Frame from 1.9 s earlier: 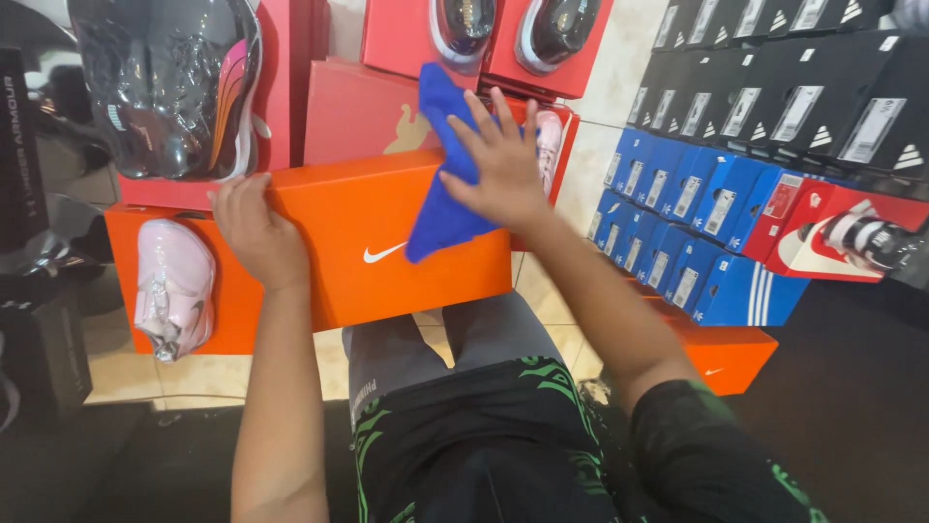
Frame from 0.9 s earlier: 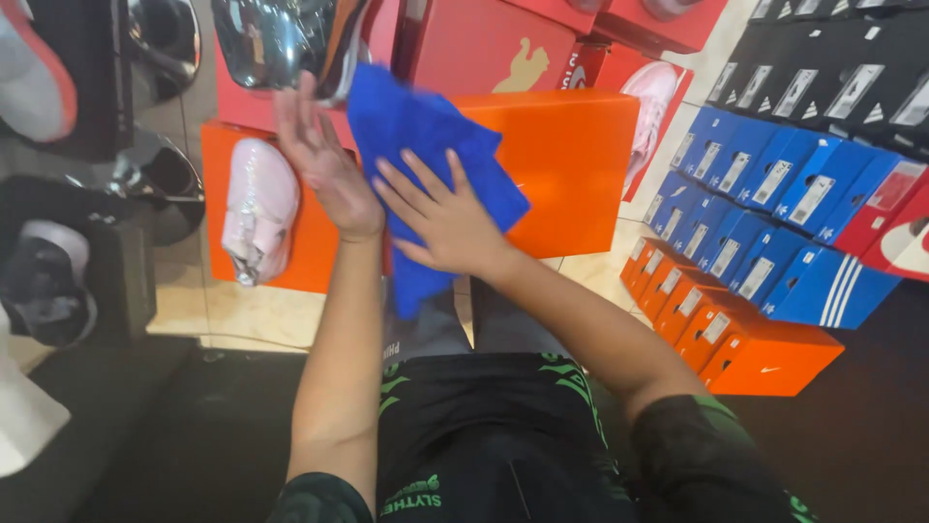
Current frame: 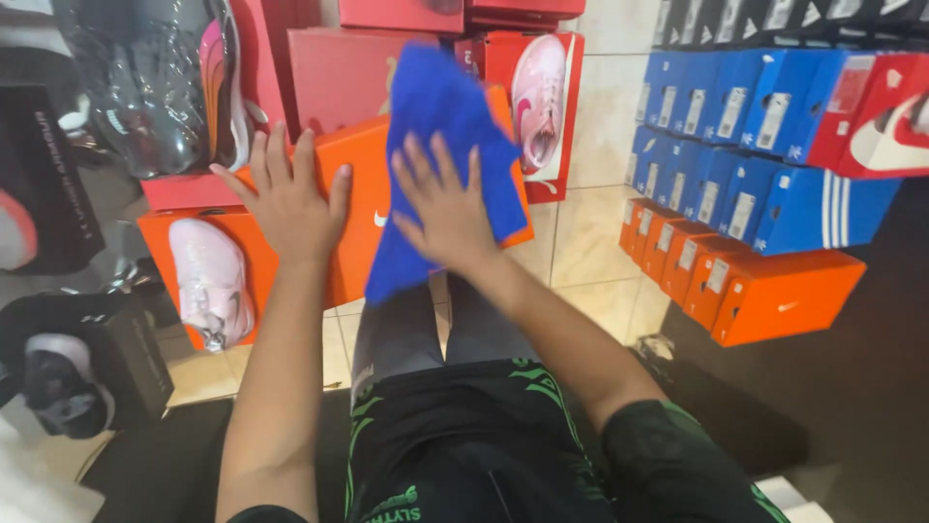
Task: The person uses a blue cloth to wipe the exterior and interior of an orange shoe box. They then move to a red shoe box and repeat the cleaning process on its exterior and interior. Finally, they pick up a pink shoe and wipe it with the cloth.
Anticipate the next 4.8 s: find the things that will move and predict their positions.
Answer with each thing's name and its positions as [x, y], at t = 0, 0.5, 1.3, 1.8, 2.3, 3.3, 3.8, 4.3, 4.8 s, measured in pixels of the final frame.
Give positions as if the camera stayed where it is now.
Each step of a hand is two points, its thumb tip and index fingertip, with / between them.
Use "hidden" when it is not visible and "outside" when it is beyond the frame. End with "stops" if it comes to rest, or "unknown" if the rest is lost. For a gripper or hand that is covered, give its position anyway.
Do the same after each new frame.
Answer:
orange Nike shoe box: [389, 200] [414, 188] [421, 190] [413, 191] [415, 196] [416, 195] [408, 176] [405, 177] [394, 163]
blue cloth: [443, 160] [496, 149] [502, 132] [502, 179] [511, 244] [513, 212] [444, 200] [479, 152] [392, 268]
left hand: [348, 165]/[312, 129] [363, 159]/[326, 138] [368, 159]/[331, 139] [368, 157]/[333, 135] [366, 159]/[332, 139] [360, 175]/[321, 160] [332, 189]/[295, 173] [331, 194]/[299, 202] [318, 193]/[291, 198]
right hand: [398, 212]/[400, 152] [490, 121]/[504, 81] [508, 95]/[504, 70] [502, 137]/[506, 105] [511, 204]/[514, 178] [546, 190]/[531, 185] [470, 184]/[485, 171] [496, 139]/[505, 132] [414, 237]/[446, 217]

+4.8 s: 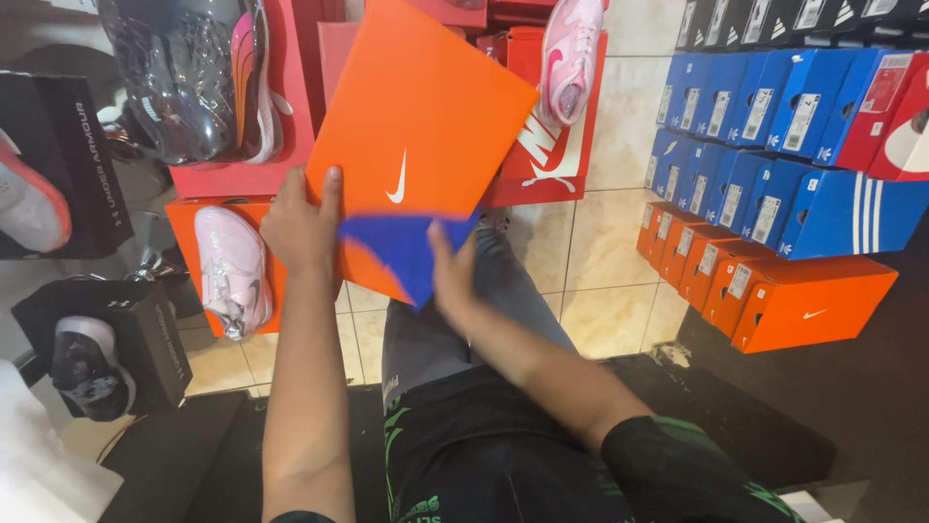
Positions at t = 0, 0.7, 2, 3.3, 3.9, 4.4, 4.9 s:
orange Nike shoe box: [411, 145] [389, 125] [389, 144] [385, 170] [380, 161] [372, 170] [366, 166]
blue cloth: [406, 250] [401, 254] [423, 165] [423, 144] [413, 286] [425, 255] [365, 247]
left hand: [336, 172]/[310, 177] [316, 165]/[295, 179] [314, 171]/[293, 188] [318, 184]/[298, 208] [314, 180]/[291, 195] [306, 194]/[295, 202] [316, 203]/[276, 174]
right hand: [428, 219]/[460, 201] [415, 226]/[441, 199] [450, 137]/[477, 110] [452, 120]/[484, 88] [441, 274]/[448, 252] [462, 272]/[421, 239] [374, 263]/[352, 246]

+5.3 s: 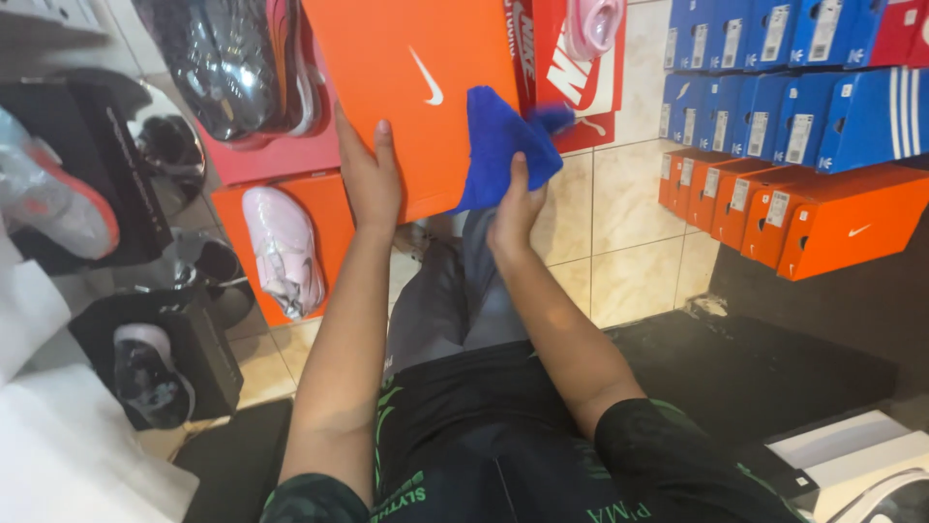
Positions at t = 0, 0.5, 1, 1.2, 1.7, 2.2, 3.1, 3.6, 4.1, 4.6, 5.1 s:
orange Nike shoe box: [421, 84] [425, 80] [422, 60] [423, 68] [327, 63] [227, 87] [241, 60] [243, 63] [233, 49] [210, 44] [206, 41]
blue cloth: [505, 145] [464, 43] [484, 189] [513, 147] [344, 274] [162, 67] [217, 40] [215, 62] [243, 98] [240, 109] [181, 132]
left hand: [383, 124]/[338, 101] [386, 130]/[339, 105] [385, 124]/[339, 101] [387, 129]/[345, 109] [157, 285]/[152, 154] [128, 220]/[99, 178] [110, 199]/[87, 164] [125, 208]/[86, 168] [108, 205]/[75, 167] [98, 201]/[67, 163] [94, 194]/[59, 154]
right hand: [514, 149]/[528, 144] [469, 2]/outside [498, 157]/[509, 126] [540, 121]/[516, 129] [361, 247]/[307, 161] [147, 94]/[94, 3] [214, 52]/outside [227, 101]/outside [266, 176]/[210, 93] [266, 188]/[207, 107] [223, 209]/[157, 141]

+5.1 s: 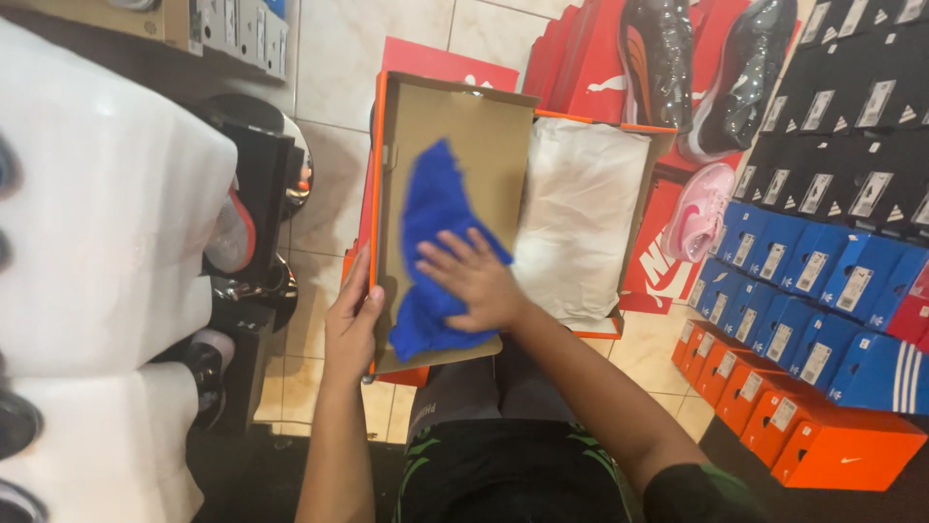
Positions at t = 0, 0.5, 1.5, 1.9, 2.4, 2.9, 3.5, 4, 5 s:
orange Nike shoe box: [508, 221] [515, 228] [526, 230] [531, 220] [589, 263] [582, 273] [623, 317] [766, 330] outside
blue cloth: [440, 254] [437, 185] [498, 175] [479, 253] [529, 360] [662, 446] [614, 424] [714, 459] outside
left hand: [381, 291]/[369, 253] [393, 288]/[382, 250] [399, 286]/[389, 245] [399, 286]/[390, 246] [501, 355]/[483, 294] [562, 286]/[527, 253] [649, 364]/[573, 336] [747, 359]/[690, 310] outside
right hand: [440, 318]/[422, 255] [413, 259]/[418, 180] [482, 195]/[512, 131] [480, 314]/[459, 256] [548, 356]/[536, 315] [661, 411]/[650, 374] [632, 391]/[626, 364] [758, 441]/[733, 402] outside

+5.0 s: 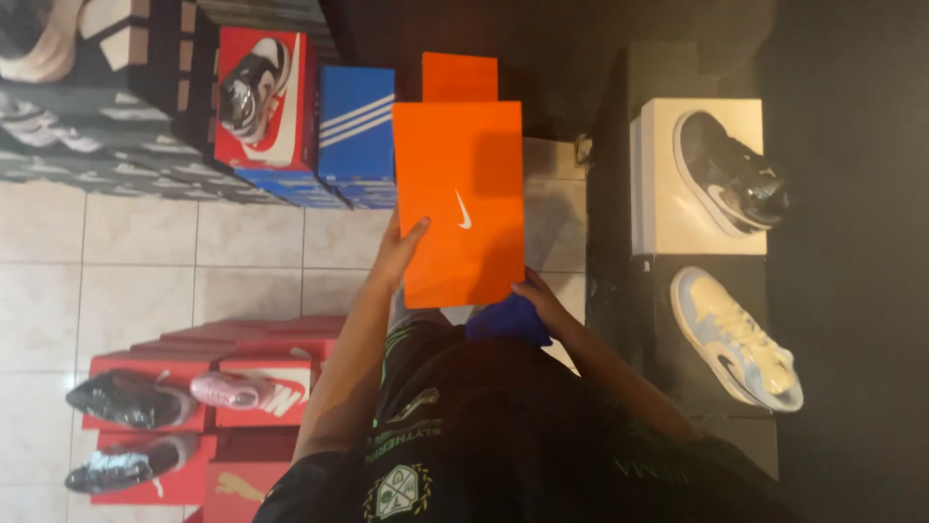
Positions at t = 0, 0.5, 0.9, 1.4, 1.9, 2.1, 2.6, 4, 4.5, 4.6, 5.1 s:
orange Nike shoe box: [460, 203] [424, 134] [380, 100] [367, 104] [364, 93] [364, 89] [376, 88] [515, 96] stops
blue cloth: [508, 321] [491, 184] [454, 122] [440, 111] [433, 120] [434, 116] [443, 132] [469, 268] [417, 417] [410, 414] [323, 355]
left hand: [441, 209]/[410, 196] [413, 89]/[385, 87] [366, 74]/[343, 71] [354, 61]/[333, 76] [338, 62]/[325, 76] [338, 64]/[326, 79] [343, 91]/[335, 97] [445, 310]/[430, 297] [406, 459]/[395, 444] [397, 456]/[389, 443] [316, 403]/[316, 406]
right hand: [503, 283]/[506, 263] [474, 147]/[470, 142] [429, 91]/[427, 89] [403, 75]/[408, 85] [420, 75]/[413, 88] [415, 75]/[410, 92] [423, 91]/[426, 103] [434, 248]/[422, 266] [391, 408]/[400, 400] [379, 401]/[390, 392] [296, 356]/[314, 352]

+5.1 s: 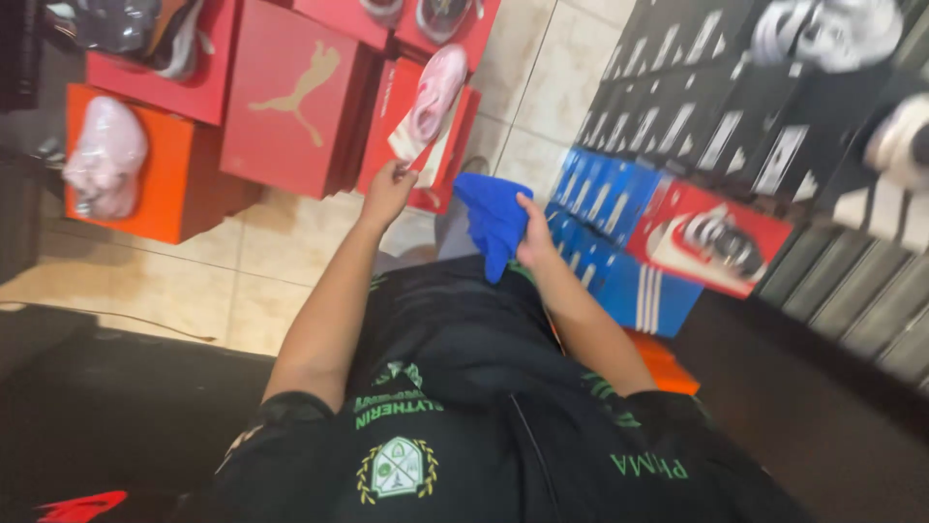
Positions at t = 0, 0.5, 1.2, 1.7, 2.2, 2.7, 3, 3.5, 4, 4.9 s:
blue cloth: [493, 218] [505, 177] [497, 204] [499, 260] [462, 253] [467, 270] [464, 280] [401, 281] [488, 232] [376, 260]
pink sneaker with bright pink swoosh: [437, 93] [442, 82] [443, 190] [452, 229] [424, 232] [425, 200] [439, 238] [403, 280] [417, 294] [357, 146]
left hand: [417, 170]/[406, 159] [451, 105]/[418, 86] [418, 188]/[441, 152] [425, 225]/[444, 202] [394, 224]/[416, 188] [413, 227]/[392, 158] [406, 255]/[434, 194] [393, 270]/[429, 220] [355, 304]/[427, 220] [338, 216]/[381, 174]
right hand: [505, 190]/[492, 192] [523, 171]/[511, 167] [496, 220]/[507, 190] [455, 301]/[499, 253] [439, 315]/[466, 265] [441, 317]/[456, 276] [421, 346]/[465, 282] [385, 369]/[396, 296] [462, 284]/[486, 248] [364, 341]/[343, 303]

